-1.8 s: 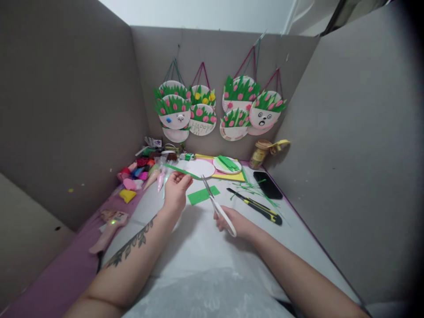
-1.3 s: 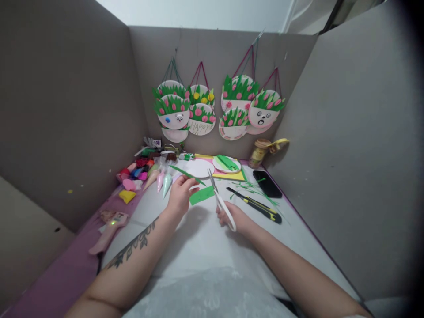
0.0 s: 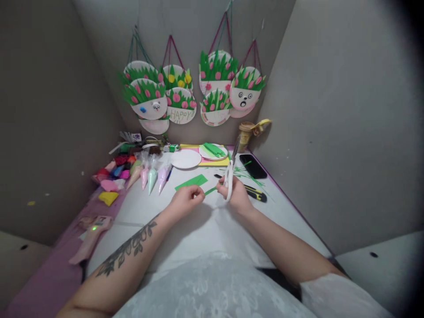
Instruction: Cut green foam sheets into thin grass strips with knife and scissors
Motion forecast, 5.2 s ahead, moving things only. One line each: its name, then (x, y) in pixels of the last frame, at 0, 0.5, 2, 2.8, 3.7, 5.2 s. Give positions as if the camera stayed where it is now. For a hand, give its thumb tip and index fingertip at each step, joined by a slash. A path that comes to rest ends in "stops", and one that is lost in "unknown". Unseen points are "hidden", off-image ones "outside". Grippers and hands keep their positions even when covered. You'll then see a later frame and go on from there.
white-handled scissors: (231, 169) (243, 168) (204, 191) (202, 195) stops
thin green strip: (208, 193) (205, 181) (175, 168) (181, 170) stops
left hand: (203, 195)/(204, 199) (207, 189)/(206, 185) (185, 174)/(179, 175) (188, 178)/(182, 177) (188, 179)/(182, 178) (186, 174)/(184, 180)
right hand: (216, 185)/(220, 182) (223, 177)/(228, 176) (207, 209)/(208, 206) (205, 217)/(204, 210) (208, 218)/(205, 210) (208, 216)/(206, 210)

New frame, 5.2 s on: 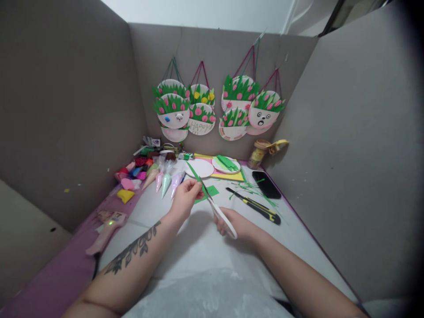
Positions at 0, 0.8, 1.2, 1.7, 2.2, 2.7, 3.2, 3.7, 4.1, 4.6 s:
white-handled scissors: (214, 205) (214, 203) (232, 190) (226, 195) (222, 198) (213, 207) (214, 207) (213, 205) (213, 205) (217, 199)
thin green strip: (197, 178) (196, 178) (210, 190) (213, 196) (205, 187) (196, 181) (201, 187) stops
left hand: (204, 183)/(200, 188) (202, 182)/(198, 188) (213, 195)/(210, 199) (207, 190)/(206, 194) (204, 185)/(200, 190) (196, 177)/(190, 183) (202, 182)/(196, 189) stops
right hand: (220, 228)/(218, 222) (221, 225)/(221, 223) (218, 210)/(222, 205) (219, 214)/(221, 209) (217, 219)/(220, 214) (219, 231)/(216, 226) (215, 230)/(216, 225) (219, 229)/(217, 223) (220, 228)/(218, 223) (221, 219)/(222, 219)

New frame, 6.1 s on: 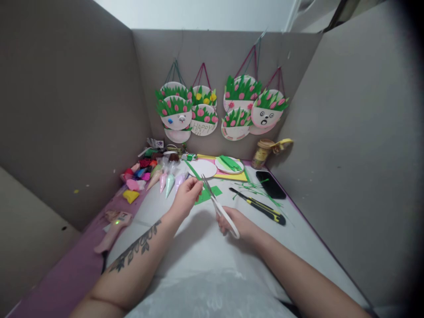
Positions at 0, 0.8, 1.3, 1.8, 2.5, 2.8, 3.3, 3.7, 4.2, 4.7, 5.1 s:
white-handled scissors: (216, 203) (224, 194) (230, 191) (228, 197) (217, 209) stops
thin green strip: (197, 176) (194, 183) (216, 213) (219, 218) (206, 192) (205, 193) (206, 194) stops
left hand: (204, 182)/(199, 190) (202, 186)/(201, 189) (213, 204)/(216, 205) (219, 201)/(217, 205) (203, 180)/(197, 186) (201, 179)/(197, 187) (200, 181)/(199, 189) stops
right hand: (221, 226)/(220, 221) (221, 213)/(223, 213) (219, 215)/(221, 213) (221, 213)/(223, 209) (217, 226)/(219, 223) (218, 227)/(218, 223) (214, 227)/(217, 224) stops

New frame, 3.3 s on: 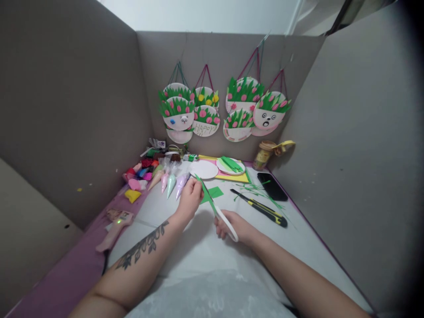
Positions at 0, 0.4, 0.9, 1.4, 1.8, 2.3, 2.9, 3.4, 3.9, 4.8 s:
white-handled scissors: (217, 209) (216, 208) (216, 208) (216, 209) (216, 210) (216, 208) (224, 199) (228, 200) stops
thin green strip: (207, 194) (208, 196) (208, 196) (208, 196) (208, 196) (208, 195) (208, 195) (218, 203) (220, 200) (217, 207)
left hand: (201, 182)/(200, 190) (203, 184)/(201, 191) (202, 183)/(201, 191) (203, 184)/(201, 191) (202, 184)/(201, 192) (202, 184)/(201, 191) (207, 185)/(199, 190) (217, 193)/(211, 199) (226, 203)/(220, 205) (203, 181)/(200, 184)
right hand: (215, 227)/(218, 225) (214, 226)/(218, 226) (216, 229)/(218, 226) (216, 229)/(218, 226) (213, 227)/(218, 227) (215, 226)/(219, 228) (230, 208)/(231, 203) (219, 209)/(215, 216) (218, 212)/(221, 218) (217, 216)/(225, 226)

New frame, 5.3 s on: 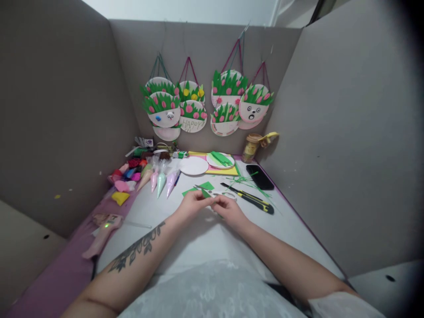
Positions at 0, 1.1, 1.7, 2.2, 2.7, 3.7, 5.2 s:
white-handled scissors: (219, 194) (219, 194) (219, 194) (219, 194) (213, 194) (255, 186) (255, 186)
thin green strip: (207, 195) (208, 195) (227, 165) (220, 159) hidden hidden hidden
green rectangular sheet: (198, 190) (198, 190) (198, 190) (198, 190) (198, 189) (190, 174) (189, 174)
black and yellow utility knife: (251, 199) (251, 199) (251, 199) (251, 199) (251, 199) (251, 199) (245, 189)
left hand: (215, 199)/(210, 201) (206, 188)/(204, 194) (179, 176)/(179, 179) (178, 180)/(178, 182) (190, 196)/(187, 188) (180, 179)/(179, 183) (182, 178)/(181, 181)
right hand: (211, 205)/(213, 207) (214, 201)/(218, 205) (229, 172)/(233, 181) (224, 163)/(226, 168) (218, 202)/(216, 192) (225, 198)/(218, 190) (240, 185)/(238, 188)

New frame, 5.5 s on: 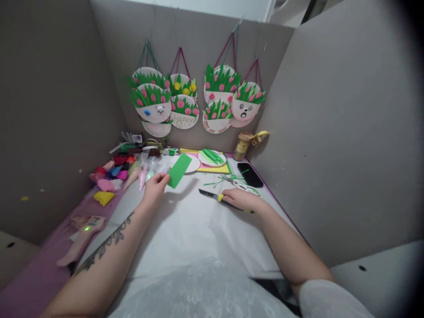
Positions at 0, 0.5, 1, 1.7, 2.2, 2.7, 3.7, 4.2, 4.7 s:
green rectangular sheet: (179, 170) (179, 171) (182, 174) (191, 186) (186, 186) (191, 187) (189, 188) stops
black and yellow utility knife: (227, 201) (224, 189) (229, 186) (229, 185) (237, 191) stops
left hand: (170, 176)/(169, 179) (170, 176)/(169, 179) (174, 178)/(172, 182) (178, 185)/(179, 188) (177, 184)/(179, 184) (184, 194)/(186, 193) (177, 191)/(179, 193) (181, 192)/(181, 193) (180, 189)/(179, 191)
right hand: (224, 196)/(224, 201) (225, 186)/(224, 189) (229, 185)/(230, 187) (230, 185)/(226, 183) (198, 187)/(194, 186) (197, 189)/(197, 191) (202, 189)/(200, 191) (197, 189)/(197, 190) (195, 187)/(194, 189)

